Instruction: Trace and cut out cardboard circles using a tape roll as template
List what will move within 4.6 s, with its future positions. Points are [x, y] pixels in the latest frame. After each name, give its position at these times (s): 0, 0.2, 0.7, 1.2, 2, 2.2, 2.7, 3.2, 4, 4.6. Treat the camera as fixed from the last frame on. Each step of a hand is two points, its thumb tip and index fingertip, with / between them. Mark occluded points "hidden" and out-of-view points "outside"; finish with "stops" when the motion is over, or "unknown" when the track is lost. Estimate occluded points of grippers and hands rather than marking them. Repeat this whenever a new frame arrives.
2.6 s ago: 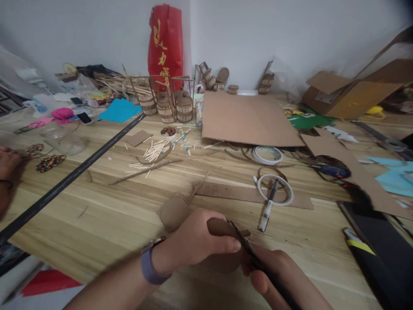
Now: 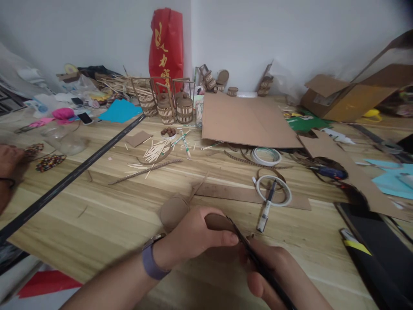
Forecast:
black scissors: [255, 259] [255, 260] [253, 258] [255, 259] [255, 260] [252, 259] [252, 259] [252, 260] [251, 261] [266, 255]
round cardboard disc: [221, 236] [222, 238] [221, 238] [222, 238] [222, 241] [221, 238] [222, 240] [221, 241] [222, 241] [236, 242]
thin curled cardboard trimming: hidden hidden hidden hidden hidden hidden [247, 233] [239, 223] [238, 224] hidden
left hand: [246, 244]/[239, 237] [252, 251]/[245, 240] [249, 249]/[240, 237] [247, 248]/[239, 236] [244, 249]/[237, 238] [246, 252]/[241, 242] [244, 258]/[239, 245] [243, 260]/[237, 247] [243, 267]/[237, 253] [226, 242]/[247, 246]
right hand: [248, 284]/[244, 271] [250, 283]/[244, 273] [247, 279]/[243, 275] [243, 277]/[249, 276] [240, 276]/[248, 278] [240, 287]/[236, 265] [243, 282]/[241, 274] unknown

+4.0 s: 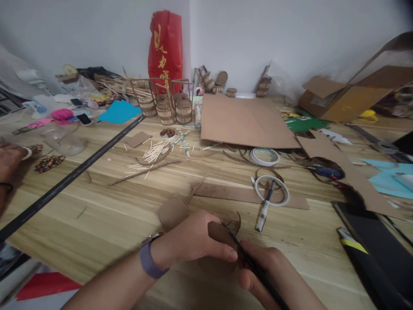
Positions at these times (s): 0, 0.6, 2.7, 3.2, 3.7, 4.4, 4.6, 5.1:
black scissors: [250, 260] [264, 254] [262, 251] [256, 230] [240, 218] [257, 247] [274, 249] [300, 226]
round cardboard disc: [221, 241] [234, 241] [233, 230] [228, 211] [191, 179] stops
cardboard piece with traced circle: [173, 213] [173, 213] [173, 213] [173, 213] [173, 213] [194, 239] [235, 247] [273, 198]
thin curled cardboard trimming: [237, 224] hidden hidden [215, 252] [215, 252] [215, 252] [222, 234] [233, 209]
left hand: [241, 267]/[236, 252] [225, 241]/[246, 246] unknown
right hand: [234, 288]/[241, 279] [257, 229]/[262, 276] [235, 230]/[252, 251] [230, 213]/[251, 238] [212, 205]/[225, 214] [229, 239]/[226, 224] [246, 235]/[256, 250] [276, 203]/[290, 235]

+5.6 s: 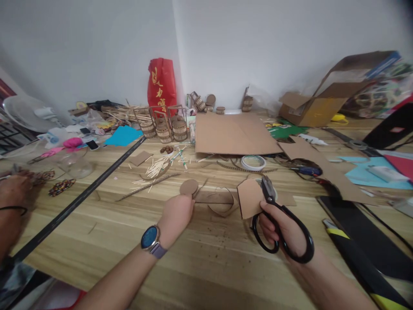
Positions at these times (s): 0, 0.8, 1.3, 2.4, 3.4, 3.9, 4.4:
black scissors: [276, 215] [261, 231] [265, 228] [262, 233] [249, 235] [249, 237] [254, 233]
cardboard piece with traced circle: [250, 198] [225, 217] [235, 232] [229, 235] [221, 220] [222, 220] [227, 216]
left hand: [191, 200]/[189, 207] [231, 217]/[223, 226] [218, 234]/[224, 233] [233, 237]/[222, 227] [215, 203]/[230, 217] [223, 210]/[232, 236] [214, 201]/[228, 209]
right hand: [256, 198]/[272, 228] [234, 216]/[249, 238] [254, 216]/[247, 233] [237, 220]/[241, 228] [248, 237]/[233, 248] [241, 243]/[232, 241] [249, 232]/[243, 250]

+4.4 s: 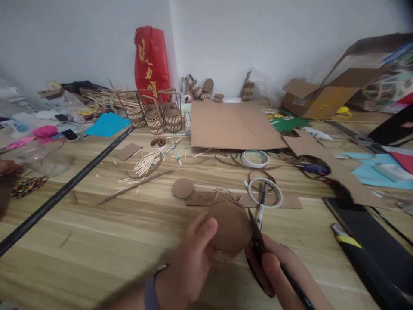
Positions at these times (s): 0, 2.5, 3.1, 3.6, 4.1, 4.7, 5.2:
black scissors: [263, 252] hidden [256, 263] [261, 270] stops
cardboard piece with traced circle: [228, 228] [222, 250] [221, 250] [224, 256] stops
left hand: [215, 214]/[230, 219] [229, 231]/[219, 222] [232, 233]/[229, 219] [240, 243]/[244, 233] [241, 243]/[245, 233] [241, 244]/[245, 243] [244, 249]/[246, 250]

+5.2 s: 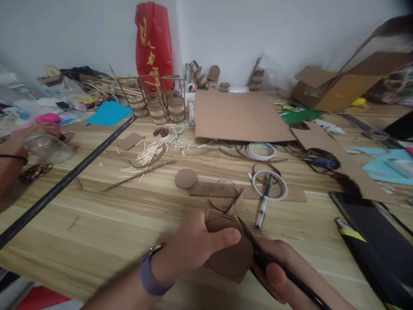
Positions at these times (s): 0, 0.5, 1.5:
right hand: [270, 273]/[250, 280] [262, 265]/[249, 280] [258, 269]/[246, 281]

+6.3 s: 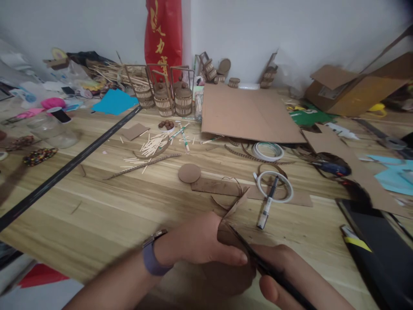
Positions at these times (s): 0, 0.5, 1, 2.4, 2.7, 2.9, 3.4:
black scissors: [261, 264] [273, 250] [265, 249] [266, 251] [266, 251] [267, 252] [270, 255]
cardboard piece with traced circle: [230, 261] [239, 221] [230, 225] [231, 230] stops
left hand: [256, 267]/[262, 259] [246, 220]/[254, 210] [245, 219]/[245, 208] [249, 224]/[248, 221] [247, 218]/[250, 218] [247, 220]/[248, 212] [249, 222]/[249, 213]
right hand: [242, 277]/[252, 283] [274, 242]/[268, 270] [267, 260]/[259, 273] [260, 260]/[244, 255] [261, 253]/[241, 260] [270, 266]/[248, 265] [284, 271]/[262, 277]

